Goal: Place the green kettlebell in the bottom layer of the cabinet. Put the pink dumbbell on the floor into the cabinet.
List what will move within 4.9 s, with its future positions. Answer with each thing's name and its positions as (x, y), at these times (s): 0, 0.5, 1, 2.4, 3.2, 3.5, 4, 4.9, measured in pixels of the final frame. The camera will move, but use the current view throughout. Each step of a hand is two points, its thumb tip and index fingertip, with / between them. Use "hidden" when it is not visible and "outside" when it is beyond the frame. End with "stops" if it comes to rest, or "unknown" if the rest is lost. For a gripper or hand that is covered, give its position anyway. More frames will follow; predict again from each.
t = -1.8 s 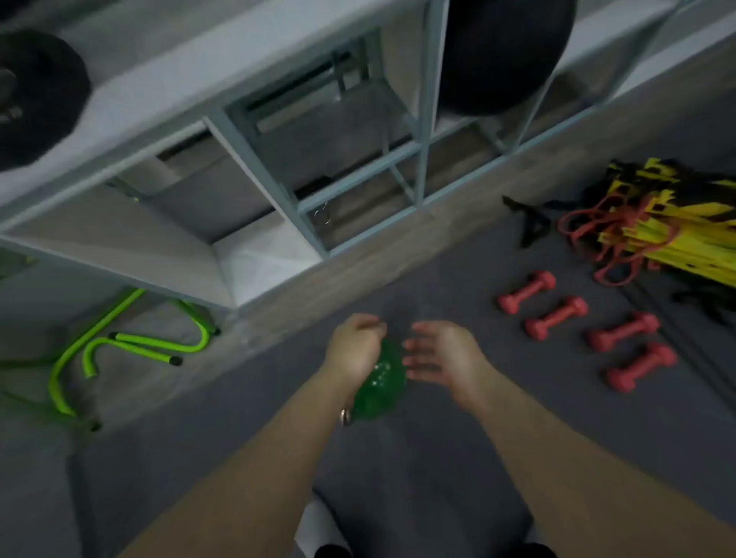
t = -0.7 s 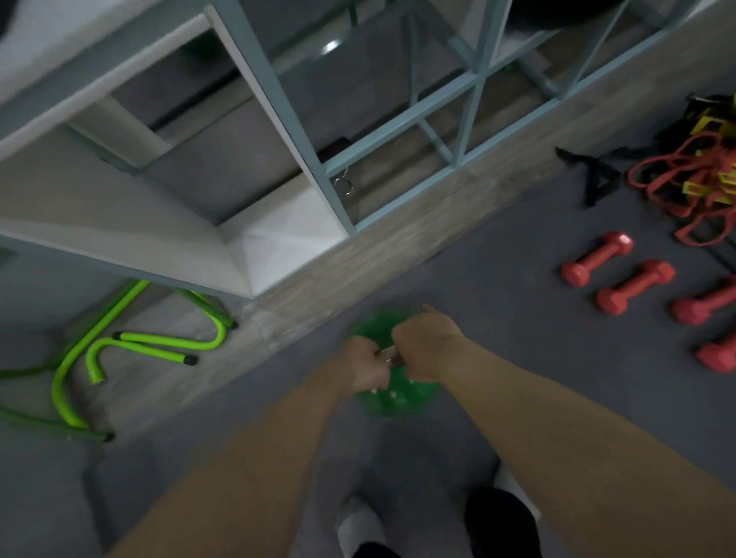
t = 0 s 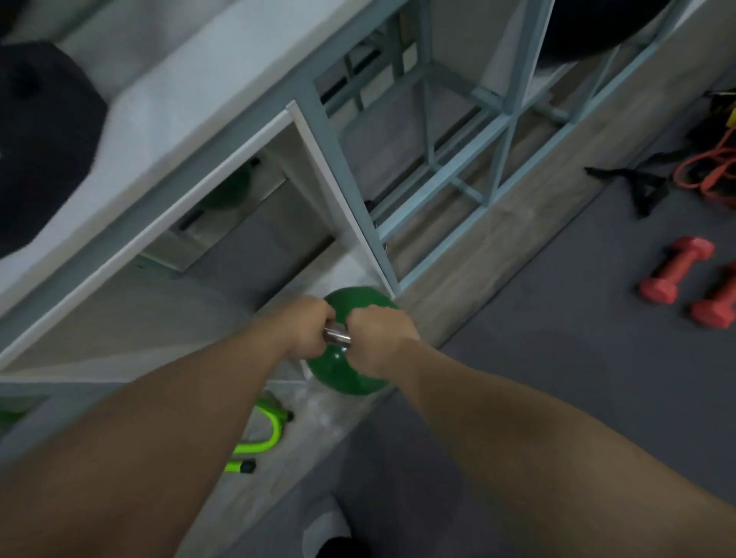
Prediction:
green kettlebell: (352, 347) (303, 321) (297, 319) hidden hidden hidden (307, 310) (307, 310)
pink dumbbell: (676, 269) (676, 269) (676, 269) (676, 269) (670, 276) (732, 235) outside outside
pink dumbbell: (719, 301) (719, 301) (719, 301) (719, 301) (711, 303) outside outside outside
left hand: (317, 340)/(326, 341) (280, 295)/(284, 294) (267, 290)/(265, 281) outside (691, 267)/(664, 268) outside/(735, 232) outside outside
right hand: (355, 342)/(352, 341) (306, 291)/(298, 282) (291, 279)/(280, 271) outside (725, 281)/(733, 293) outside outside outside

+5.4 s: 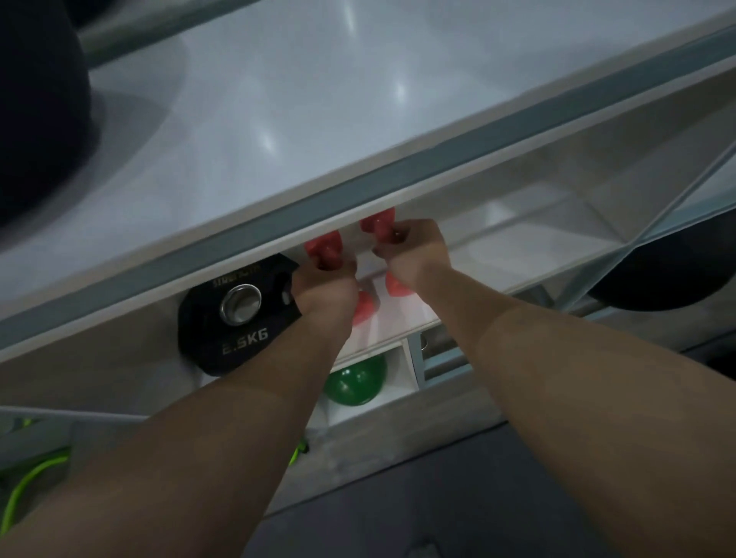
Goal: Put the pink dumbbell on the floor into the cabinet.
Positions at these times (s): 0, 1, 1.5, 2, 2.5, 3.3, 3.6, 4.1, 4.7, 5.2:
pink dumbbell: (343, 276) (359, 273) stops
pink dumbbell: (390, 253) (410, 245) stops
pink dumbbell: outside outside outside outside outside outside outside (547, 272) (482, 231) (484, 217)
pink dumbbell: outside outside outside outside outside outside outside (644, 270) (535, 203) (573, 177)
left hand: (355, 263)/(347, 266) (484, 274)/(466, 242) outside outside outside outside outside (563, 245)/(560, 256) (498, 204)/(489, 222) (555, 213)/(496, 216)
right hand: (376, 246)/(375, 240) (491, 251)/(478, 244) outside outside outside outside outside (628, 253)/(612, 243) (525, 199)/(525, 197) (570, 203)/(555, 188)

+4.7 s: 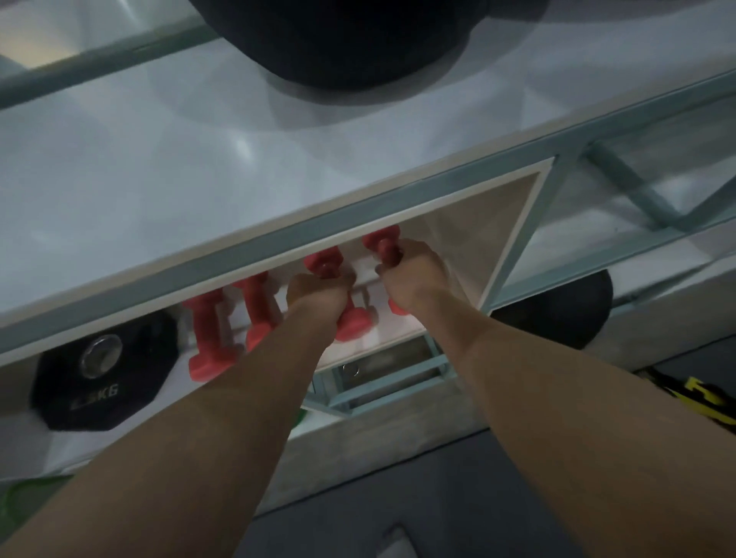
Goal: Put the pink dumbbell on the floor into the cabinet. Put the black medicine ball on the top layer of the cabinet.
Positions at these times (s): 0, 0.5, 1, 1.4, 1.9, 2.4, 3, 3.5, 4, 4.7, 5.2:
pink dumbbell: (393, 267) (402, 255) (409, 275) stops
black medicine ball: (560, 311) (560, 311) (560, 311) (549, 311) (567, 310) (583, 332) outside hidden hidden hidden hidden
left hand: (355, 268)/(347, 285) (390, 286)/(349, 281) (583, 350)/(579, 328) (515, 307)/(490, 306) (512, 292)/(480, 290) (525, 310)/(503, 306) outside/(721, 356) unknown
right hand: (382, 264)/(388, 259) (396, 282)/(395, 261) (625, 282)/(611, 295) (619, 270)/(607, 274) (637, 275)/(612, 288) (661, 289)/(615, 307) outside unknown

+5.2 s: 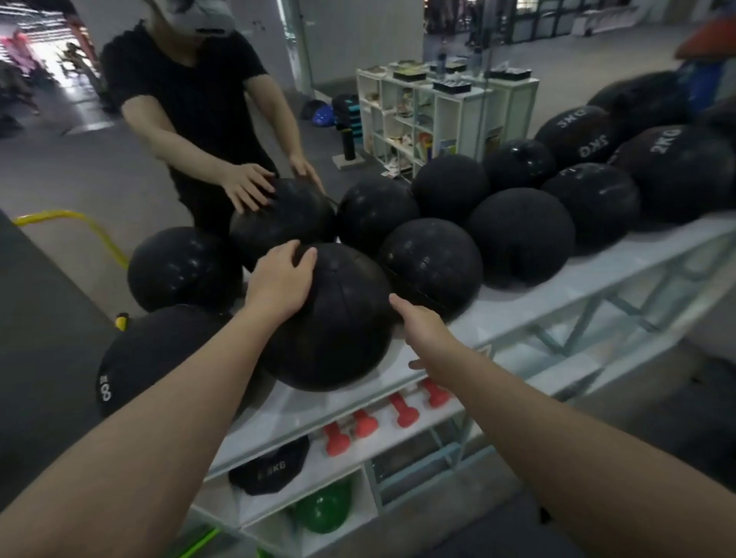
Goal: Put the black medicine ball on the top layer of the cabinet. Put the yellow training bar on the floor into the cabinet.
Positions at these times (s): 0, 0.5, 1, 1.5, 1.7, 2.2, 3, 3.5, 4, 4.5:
bundle of yellow training bars with straps: outside outside outside outside outside (713, 530) (718, 534) (713, 520) (693, 511) (689, 501)
left hand: (313, 248)/(297, 240) (462, 299)/(454, 272) outside outside outside outside/(711, 475) outside/(708, 521) (732, 523)/(717, 526) (723, 504)/(697, 503) (713, 481)/(705, 496)
right hand: (398, 295)/(403, 310) (525, 349)/(519, 360) outside outside outside (735, 543)/outside (729, 529)/(713, 555) (712, 507)/(716, 518) (707, 499)/(711, 518) (696, 490)/(687, 495)

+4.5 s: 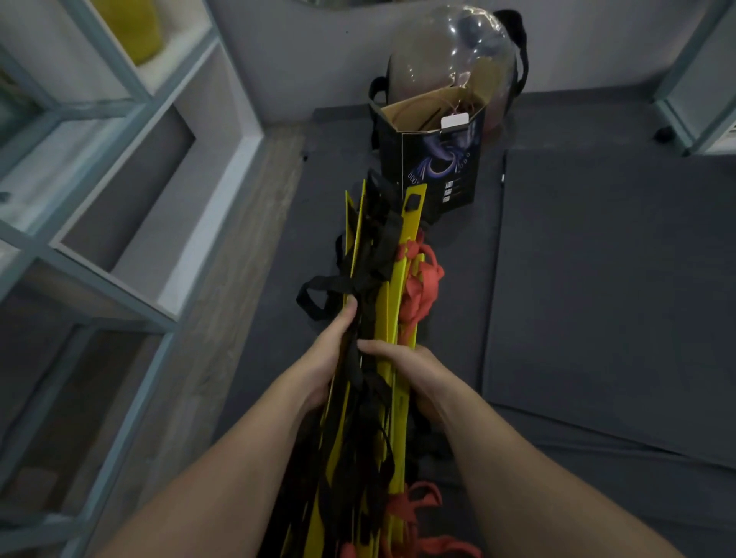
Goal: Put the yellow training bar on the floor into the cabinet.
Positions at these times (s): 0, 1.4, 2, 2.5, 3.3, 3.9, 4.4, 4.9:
bundle of yellow training bars with straps: (368, 368) (322, 163) (325, 146) (308, 163) (324, 166) (298, 178) (242, 269) (302, 349)
left hand: (363, 296)/(383, 325) (352, 243)/(335, 222) (374, 203)/(338, 166) (358, 204)/(337, 193) (365, 207)/(340, 187) (302, 275)/(312, 273) (221, 224)/(244, 220) (283, 296)/(281, 324)
right hand: (354, 344)/(370, 346) (327, 272)/(322, 217) (340, 254)/(351, 196) (444, 245)/(441, 238) (368, 147)/(354, 163) unknown

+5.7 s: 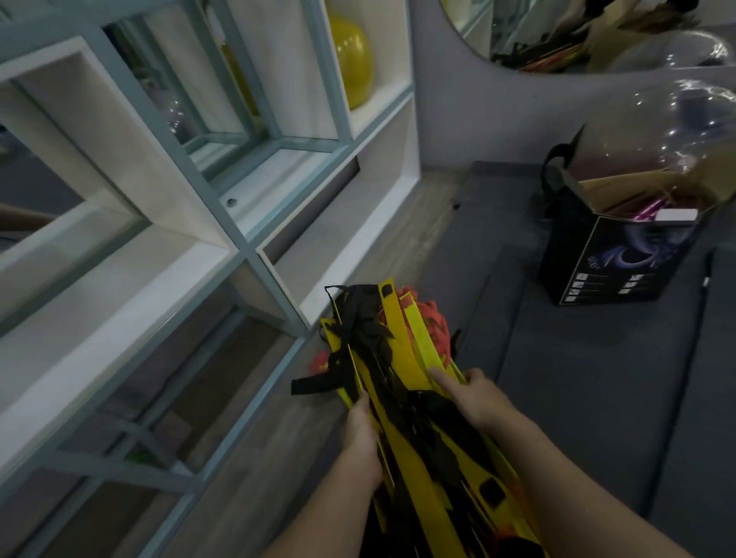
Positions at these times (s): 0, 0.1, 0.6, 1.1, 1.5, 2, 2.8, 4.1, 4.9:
bundle of yellow training bars with straps: (414, 420) (415, 416) (387, 418) (193, 485) outside outside outside outside outside
left hand: (379, 385)/(396, 407) (395, 380)/(396, 402) (389, 403)/(372, 385) (196, 490)/(183, 423) outside outside outside outside outside
right hand: (427, 366)/(461, 374) (415, 376)/(453, 383) (381, 409)/(394, 394) (191, 512)/(236, 447) outside/(4, 491) outside outside outside outside

